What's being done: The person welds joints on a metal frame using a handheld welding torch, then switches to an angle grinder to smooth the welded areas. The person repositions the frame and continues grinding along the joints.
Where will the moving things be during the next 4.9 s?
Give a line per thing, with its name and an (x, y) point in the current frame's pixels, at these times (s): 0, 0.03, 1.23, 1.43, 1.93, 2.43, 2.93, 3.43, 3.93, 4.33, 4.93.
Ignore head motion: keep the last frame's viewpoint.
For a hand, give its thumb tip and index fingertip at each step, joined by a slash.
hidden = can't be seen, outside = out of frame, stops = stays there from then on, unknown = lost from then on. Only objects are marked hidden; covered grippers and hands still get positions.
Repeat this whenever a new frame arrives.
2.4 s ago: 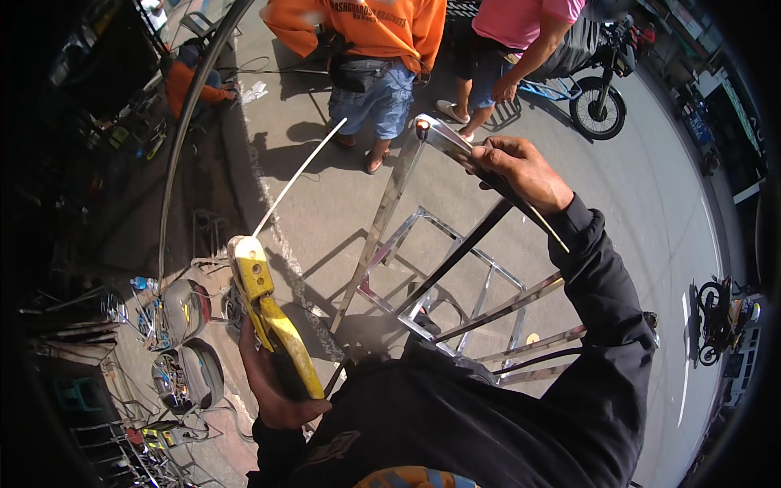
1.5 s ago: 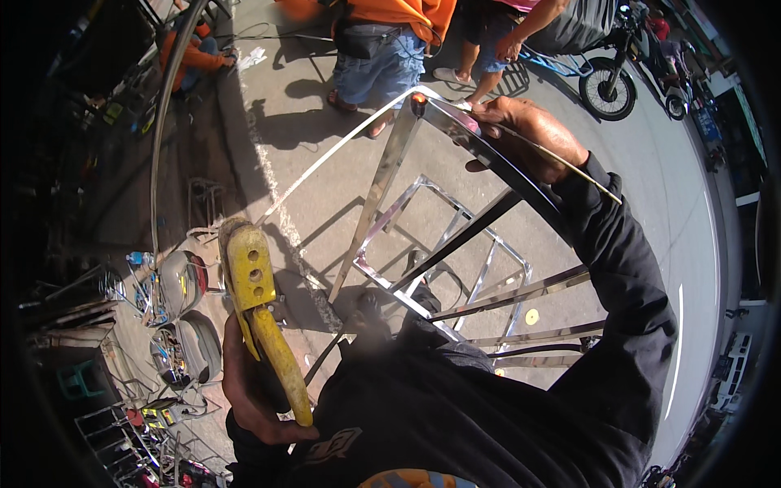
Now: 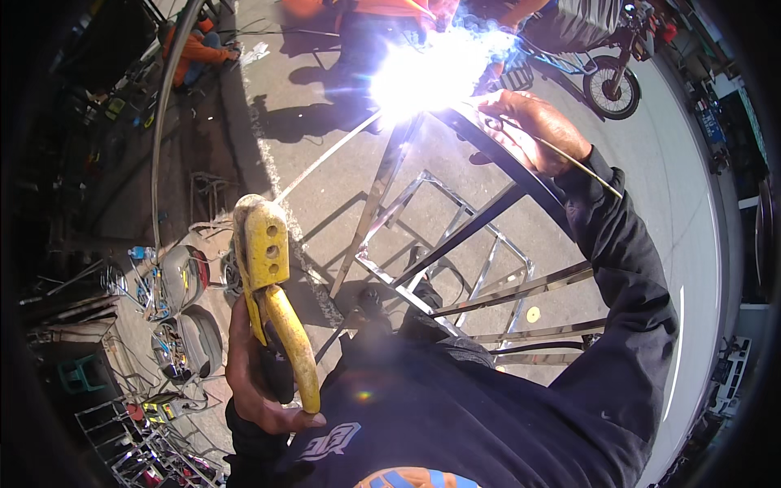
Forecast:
yellow welding electrode holder: (271, 293) (271, 293) (270, 291) (267, 289) (273, 289) (275, 289) (270, 291) (275, 290) (276, 289) (271, 286) (223, 305)
thin filler rod: (543, 142) (543, 142) (538, 137) (538, 135) (542, 138) (544, 140) (540, 140) (540, 141) (544, 141) (534, 138) (485, 149)
left hand: (319, 417)/(253, 296) (319, 418)/(252, 296) (320, 417)/(247, 294) (318, 419)/(248, 293) (321, 416)/(250, 292) (323, 417)/(252, 292) (322, 420)/(248, 293) (324, 419)/(255, 291) (325, 417)/(259, 293) (317, 414)/(250, 290) (283, 402)/(216, 305)
right hand: (489, 89)/(475, 99) (489, 89)/(475, 101) (483, 96)/(467, 106) (481, 94)/(464, 109) (485, 95)/(470, 108) (482, 94)/(466, 108) (479, 94)/(467, 114) (480, 96)/(468, 116) (491, 92)/(473, 99) (489, 85)/(493, 117) (486, 126)/(470, 143)

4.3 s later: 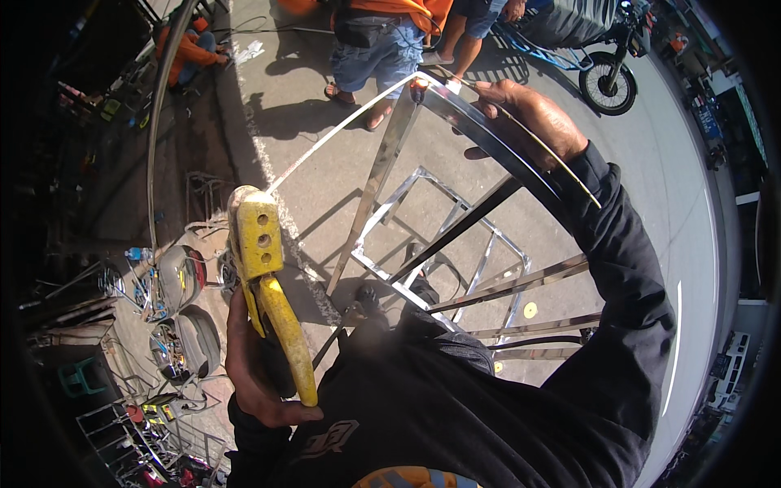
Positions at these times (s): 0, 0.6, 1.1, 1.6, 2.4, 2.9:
yellow welding electrode holder: (266, 282) (214, 306) (203, 347) (291, 371) (186, 364) (289, 265)
thin filler rod: (528, 131) (479, 139) hidden hidden hidden hidden
shiny metal tube frame: (488, 240) (477, 250) (477, 250) (511, 221) (554, 220) (605, 225)
left hand: (314, 410)/(245, 286) (280, 399)/(212, 302) (262, 413)/(202, 336) (294, 372)/(302, 377) (171, 398)/(166, 386) (293, 287)/(285, 286)
right hand: (482, 78)/(487, 110) (479, 116)/(464, 135) (473, 141)/(501, 112) (619, 135)/(626, 136) (665, 106)/(661, 120) (691, 117)/(696, 113)

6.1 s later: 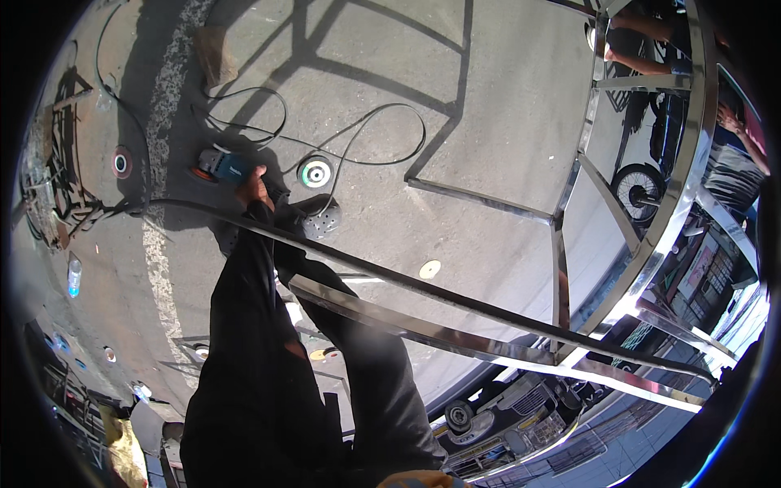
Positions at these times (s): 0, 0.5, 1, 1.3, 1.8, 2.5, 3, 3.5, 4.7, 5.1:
shiny metal tube frame: (653, 262) (654, 231) (652, 190) (665, 236) (694, 238) hidden hidden (716, 188) (707, 196) (705, 196)
teal angle grinder: (229, 168) (143, 368) (199, 443) (379, 371) hidden outside (404, 56) outside outside outside
left hand: (258, 168)/(252, 169) (160, 350)/(159, 351) outside/(194, 455) outside unknown

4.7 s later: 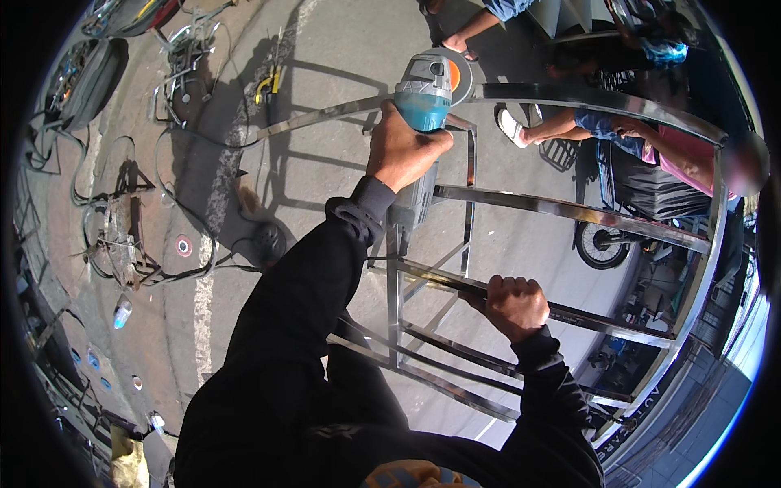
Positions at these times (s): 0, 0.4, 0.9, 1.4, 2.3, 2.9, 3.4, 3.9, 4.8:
teal angle grinder: (421, 122) (366, 130) (408, 129) (363, 137) (374, 139) (385, 133) (406, 129) (406, 127) (426, 127)
left hand: (439, 134)/(402, 117) (385, 137)/(357, 123) (427, 141)/(394, 125) (382, 145)/(349, 135) (395, 149)/(362, 135) (406, 143)/(373, 130) (422, 141)/(387, 126) (424, 140)/(390, 123) (443, 142)/(406, 122)

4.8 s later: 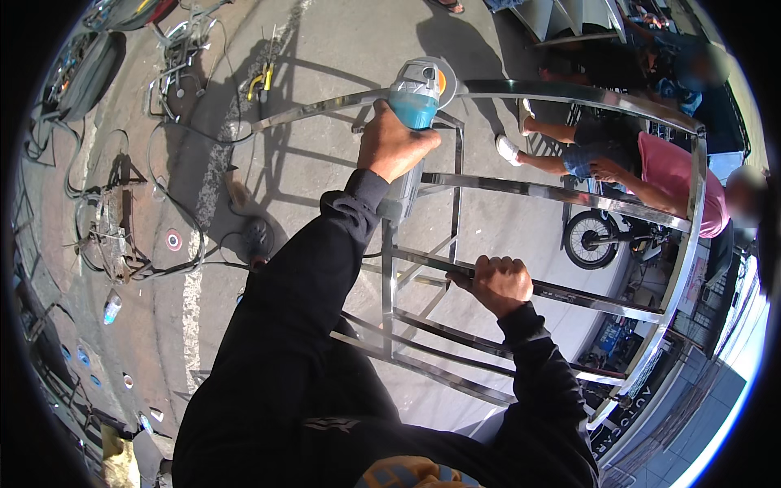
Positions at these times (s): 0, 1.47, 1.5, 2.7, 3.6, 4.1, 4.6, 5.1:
teal angle grinder: (411, 118) (400, 118) (397, 117) (407, 105) (353, 118) (395, 114) (401, 114) (382, 125)
left hand: (427, 133)/(392, 114) (405, 133)/(372, 110) (405, 132)/(372, 111) (423, 116)/(388, 102) (381, 125)/(354, 115) (412, 126)/(377, 111) (412, 130)/(376, 110) (400, 134)/(369, 120)

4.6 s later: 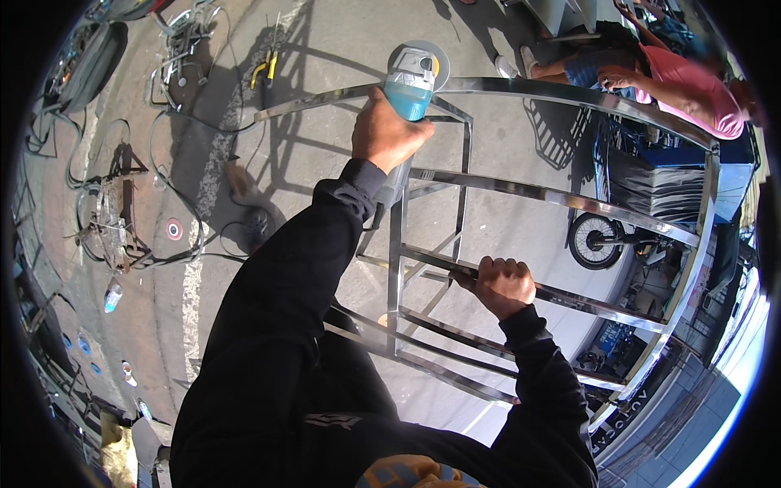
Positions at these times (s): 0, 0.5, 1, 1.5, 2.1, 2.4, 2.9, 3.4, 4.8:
teal angle grinder: (406, 106) (386, 118) (417, 119) (360, 120) (434, 108) (423, 115) (377, 113) (383, 107) (369, 189)
left hand: (417, 123)/(380, 102) (405, 127)/(373, 111) (439, 133)/(405, 118) (383, 128)/(348, 116) (454, 123)/(417, 104) (444, 128)/(409, 111) (400, 119)/(364, 105) (404, 119)/(368, 103) (383, 204)/(356, 177)

